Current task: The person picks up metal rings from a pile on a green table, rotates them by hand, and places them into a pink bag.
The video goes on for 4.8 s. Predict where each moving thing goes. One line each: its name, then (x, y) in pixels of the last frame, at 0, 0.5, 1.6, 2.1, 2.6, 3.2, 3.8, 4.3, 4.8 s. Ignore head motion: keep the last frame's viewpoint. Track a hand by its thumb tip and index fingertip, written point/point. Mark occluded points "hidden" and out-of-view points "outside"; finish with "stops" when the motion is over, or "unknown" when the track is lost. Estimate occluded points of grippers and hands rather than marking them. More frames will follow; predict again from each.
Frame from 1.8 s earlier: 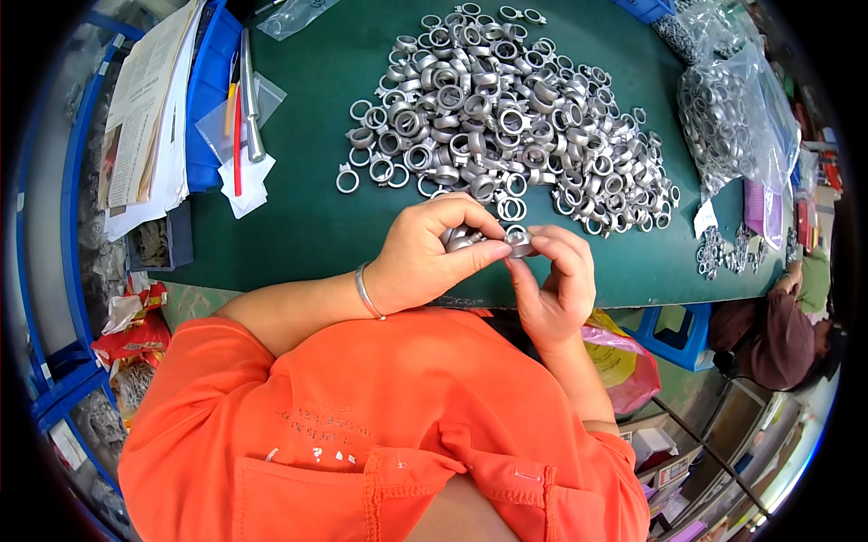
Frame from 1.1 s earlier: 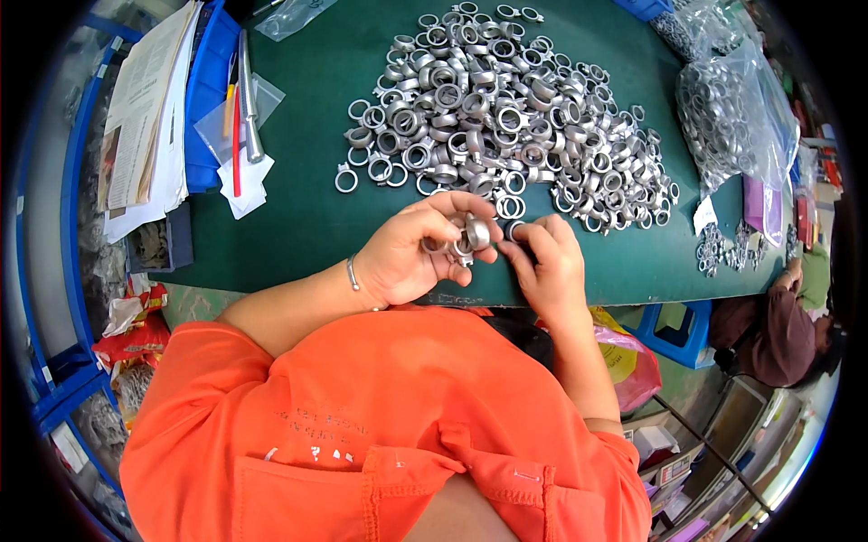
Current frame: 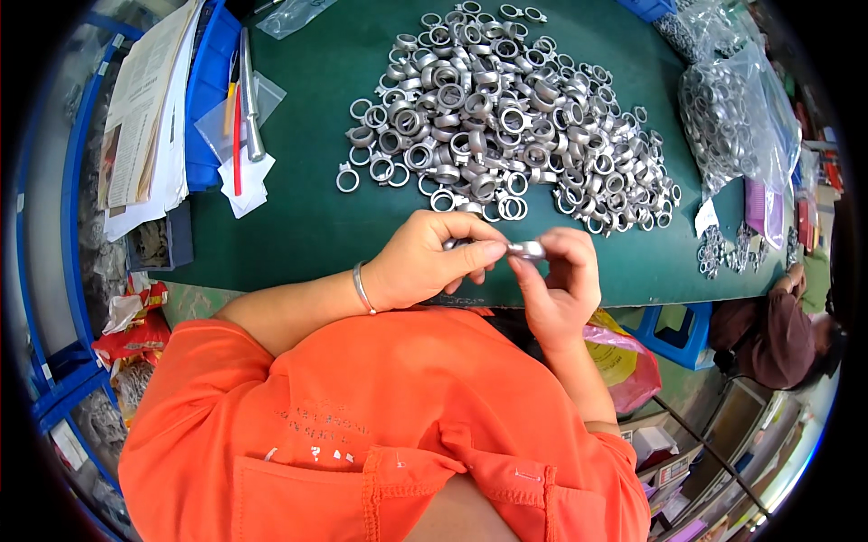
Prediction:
bunch of metal rings: (456, 244) (442, 275) (446, 279) (453, 236) (447, 233) (453, 238) (459, 244) (440, 236) (424, 227)
silver metal ring: (526, 249) (464, 271) hidden hidden hidden hidden hidden hidden hidden
silver metal ring: (511, 207) (511, 212) (468, 267) hidden hidden hidden hidden hidden hidden
silver metal ring: (515, 183) (515, 183) (519, 187) (506, 230) (521, 232) (507, 238) (506, 240) (566, 215) hidden
left hand: (496, 253)/(503, 250) (480, 235)/(481, 246) (473, 235)/(484, 252) (494, 246)/(494, 241) (489, 246)/(489, 233) (491, 250)/(497, 234) (493, 251)/(497, 237) (480, 251)/(476, 246) (466, 233)/(462, 235)
right hand: (514, 258)/(542, 236) (511, 228)/(517, 221) (525, 203)/(525, 189) (510, 248)/(510, 243) (527, 251)/(554, 220) (523, 240)/(514, 226) (519, 238)/(506, 223) (556, 229)/(581, 220) (671, 160)/(674, 151)

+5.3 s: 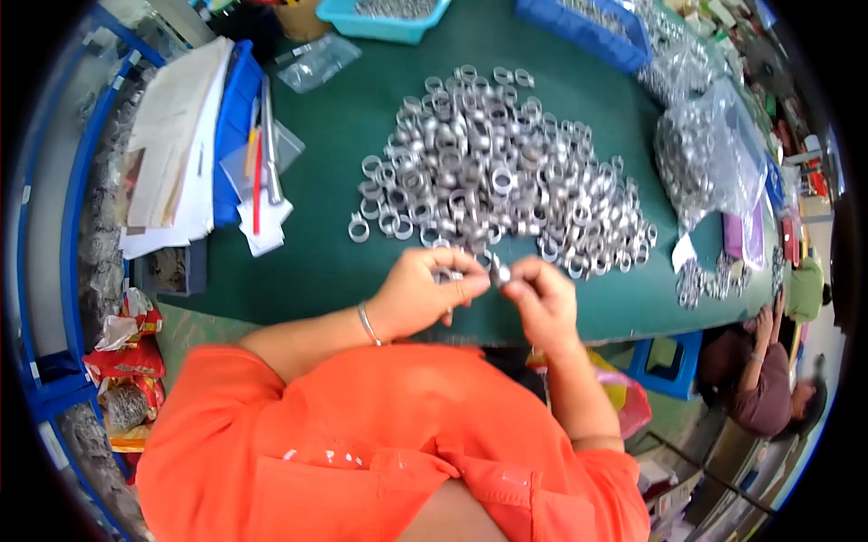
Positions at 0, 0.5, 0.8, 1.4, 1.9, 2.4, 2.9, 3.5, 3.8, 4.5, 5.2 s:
bunch of metal rings: (448, 276) (452, 257) (445, 253) (445, 263) (430, 271) (446, 282) (528, 299) hidden hidden hidden hidden
silver metal ring: (499, 272) (494, 256) (501, 250) (478, 264) (469, 263) (492, 277) hidden hidden hidden hidden hidden
silver metal ring: hidden hidden hidden hidden hidden hidden hidden hidden hidden (560, 274) (582, 274)
left hand: (480, 283)/(480, 281) (490, 260)/(490, 263) (481, 252)/(485, 257) (475, 264)/(483, 266) (465, 280)/(469, 276) (470, 285)/(474, 268) (529, 309)/(545, 285) (514, 273)/(517, 269) (501, 277)/(504, 273) (504, 290)/(509, 284) (508, 299)/(514, 294)
right hand: (505, 283)/(509, 284) (497, 268)/(500, 265) (518, 252)/(515, 254) (488, 275)/(491, 272) (482, 277)/(481, 273) (499, 294)/(512, 260) (540, 260)/(512, 245) (591, 401)/(582, 403) (616, 310)/(626, 304) (557, 286)/(567, 280) (585, 284)/(585, 276)

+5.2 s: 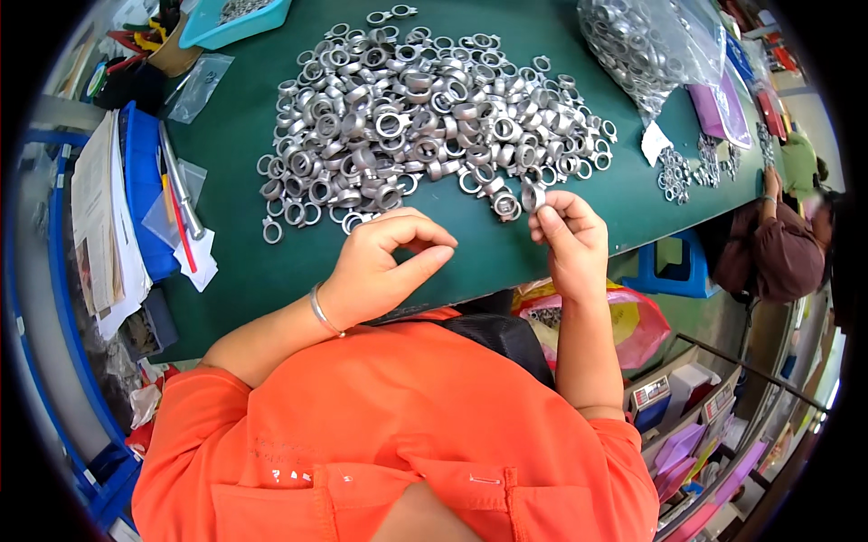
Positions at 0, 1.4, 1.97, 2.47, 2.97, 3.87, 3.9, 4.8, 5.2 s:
silver metal ring: (532, 198) (461, 231) (457, 250) (728, 31) hidden hidden hidden hidden hidden
silver metal ring: (506, 206) (506, 206) (506, 206) (506, 206) (502, 206) (458, 247) (457, 246) (407, 240) (395, 235)
silver metal ring: hidden hidden hidden hidden hidden hidden hidden (464, 198) (441, 221)
left hand: (442, 254)/(448, 246) (446, 252)/(444, 229) (447, 258)/(448, 237) (416, 244)/(414, 235) (415, 248)/(419, 234) (439, 256)/(439, 247) (439, 254)/(438, 245) (436, 246)/(436, 243) (433, 236)/(434, 233)
right hand: (538, 209)/(536, 199) (471, 232)/(465, 211) (458, 237)/(441, 237) (727, 42)/(726, 27) (508, 209)/(513, 191) (475, 237)/(459, 220) (474, 241)/(460, 219) (470, 210)/(479, 200) (447, 236)/(452, 233)

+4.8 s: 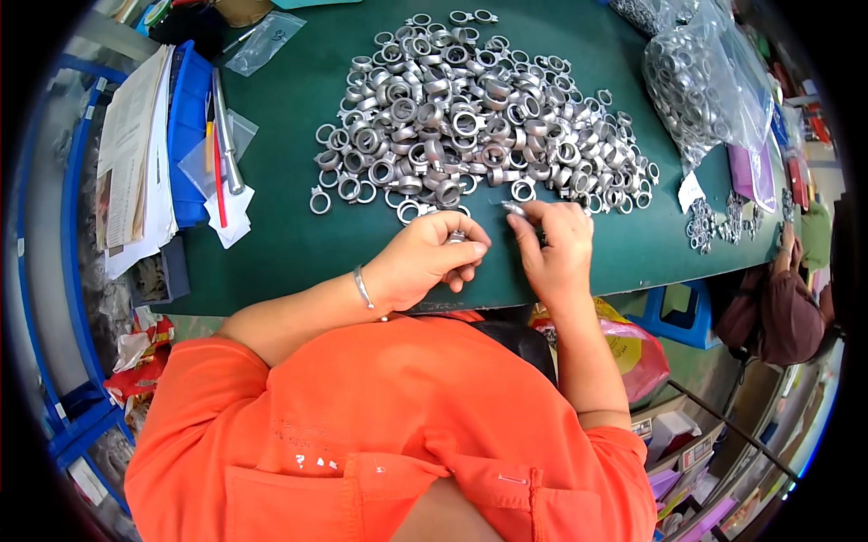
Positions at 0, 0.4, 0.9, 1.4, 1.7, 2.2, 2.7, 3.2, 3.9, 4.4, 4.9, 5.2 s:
silver metal ring: (514, 209) (495, 225) (503, 243) (491, 243) (470, 248) hidden hidden hidden hidden hidden hidden hidden
silver metal ring: hidden hidden (488, 216) (488, 216) (488, 216) (491, 238) (500, 235) (494, 246) (470, 244) hidden hidden hidden
silver metal ring: hidden (556, 236) (556, 236) (556, 236) (556, 236) (556, 236) (556, 236) (556, 236) (553, 239) (507, 248) (456, 273) hidden
silver metal ring: hidden hidden hidden hidden hidden hidden hidden hidden hidden (520, 190) (520, 190) (509, 210)
bunch of metal rings: hidden hidden hidden (457, 237) (432, 244) (441, 246) (440, 248) (443, 253) (447, 262) (461, 256) (445, 275) (447, 243)
left hand: (483, 248)/(483, 246) (487, 239)/(486, 236) (485, 247)/(483, 244) (480, 243)/(492, 240) (457, 253)/(469, 237) (477, 257)/(478, 241) (480, 255)/(483, 240) (481, 269)/(487, 257) (469, 229)/(474, 234) (493, 271)/(496, 258) (480, 246)/(488, 246) (479, 246)/(478, 247)
right hand: (517, 221)/(528, 213) (497, 241)/(502, 239) (515, 244)/(522, 218) (502, 256)/(519, 243) (508, 234)/(510, 216) (496, 250)/(505, 237) (504, 259)/(522, 235) (505, 255)/(503, 227) (550, 250)/(559, 248) (516, 261)/(523, 233) (518, 236)/(526, 217) (509, 229)/(517, 221)

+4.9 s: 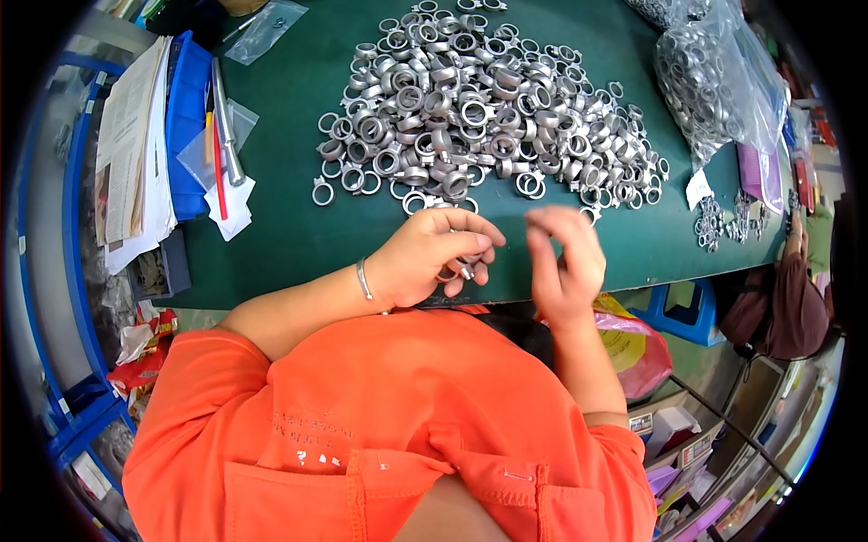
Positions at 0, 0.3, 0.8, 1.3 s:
silver metal ring: (530, 183) (518, 203) (514, 238) (473, 264)
bunch of metal rings: (452, 270) (454, 237) (460, 245) (445, 278)
left hand: (488, 241)/(496, 240) (487, 241)/(486, 242) (496, 258)/(496, 249) (487, 240)/(490, 249)
right hand: (528, 231)/(536, 212) (518, 223)/(525, 215) (522, 234)/(514, 212) (547, 201)/(544, 192)

